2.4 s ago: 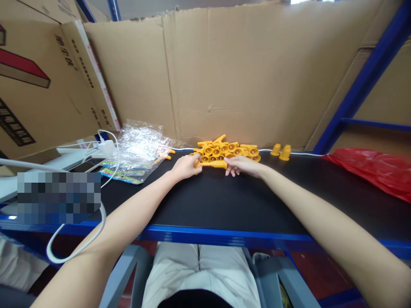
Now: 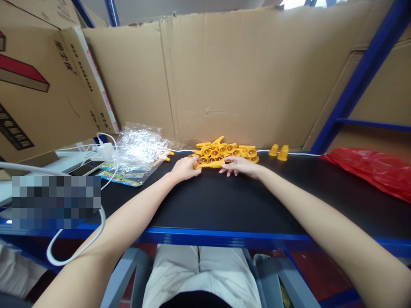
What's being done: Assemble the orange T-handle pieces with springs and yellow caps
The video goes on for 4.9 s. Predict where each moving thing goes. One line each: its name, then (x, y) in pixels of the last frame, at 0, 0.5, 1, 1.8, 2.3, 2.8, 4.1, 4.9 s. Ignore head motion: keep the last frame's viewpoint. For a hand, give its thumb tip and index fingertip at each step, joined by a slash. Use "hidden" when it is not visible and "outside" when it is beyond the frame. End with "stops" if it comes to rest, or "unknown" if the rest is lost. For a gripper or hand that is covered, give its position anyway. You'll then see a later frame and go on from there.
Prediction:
orange T-handle corkscrew with yellow cap: (211, 164) (211, 164) (213, 161) (209, 134) (203, 144) (201, 146) stops
orange T-handle with metal spiral: hidden hidden hidden hidden hidden hidden (170, 162) (178, 165)
left hand: (200, 169)/(199, 163) (200, 169)/(199, 162) (200, 164)/(198, 155) (178, 163)/(169, 158) (179, 163)/(172, 159) (182, 163)/(177, 159) unknown
right hand: (221, 165)/(219, 162) (221, 165)/(220, 161) (221, 165)/(220, 159) (211, 141)/(211, 132) (202, 150)/(199, 149) (206, 158)/(201, 150) (283, 147)/(285, 139) (276, 160)/(278, 158)

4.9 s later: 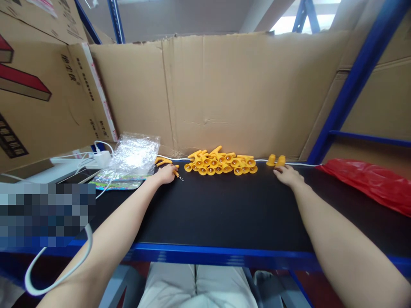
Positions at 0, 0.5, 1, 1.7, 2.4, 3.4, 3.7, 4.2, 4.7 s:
orange T-handle with metal spiral: (176, 174) (179, 177) (193, 182) (195, 177) stops
yellow bell-shaped cap: (279, 170) (275, 170) (259, 171) (227, 171) (216, 175) (213, 173) stops
left hand: (173, 174)/(178, 171) (174, 177)/(178, 173) (187, 185)/(189, 181) (191, 180)/(191, 177) (193, 180)/(194, 176) stops

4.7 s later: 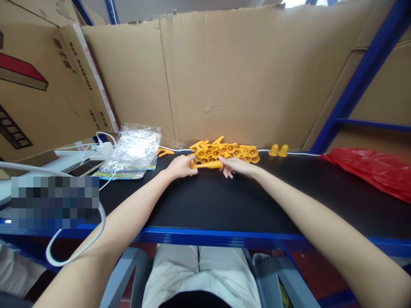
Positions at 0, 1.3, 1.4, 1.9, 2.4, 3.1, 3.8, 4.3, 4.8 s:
right hand: (218, 157)/(222, 172) (218, 164)/(220, 165) (218, 161)/(222, 168) (218, 157)/(223, 169) (217, 163)/(220, 167) (217, 163)/(223, 170) (217, 166)/(218, 166) (217, 162)/(225, 172) (218, 160)/(227, 170)

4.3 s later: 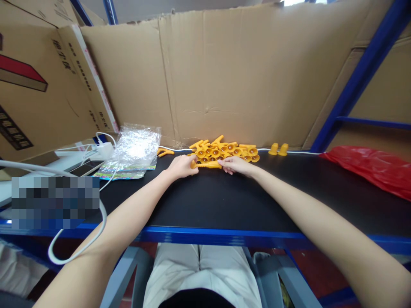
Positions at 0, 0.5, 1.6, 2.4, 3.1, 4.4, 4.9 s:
orange T-handle with metal spiral: (198, 165) (198, 165) (203, 156) (210, 132) (212, 142) stops
yellow bell-shaped cap: (215, 164) (216, 165) (219, 152) (212, 141) (214, 148) stops
orange T-handle with metal spiral: (166, 152) (166, 152) (166, 152) (166, 152) (166, 152) (175, 155) (183, 161)
left hand: (196, 169)/(196, 162) (196, 168)/(197, 161) (201, 160)/(197, 146) (178, 159)/(169, 155) (171, 158)/(162, 156) (186, 162)/(183, 165) (177, 163)/(182, 156)
right hand: (217, 161)/(225, 171) (218, 159)/(227, 169) (224, 147)/(225, 154) (209, 143)/(210, 137) (215, 149)/(216, 143) (240, 154)/(239, 151) (242, 153)/(240, 151)

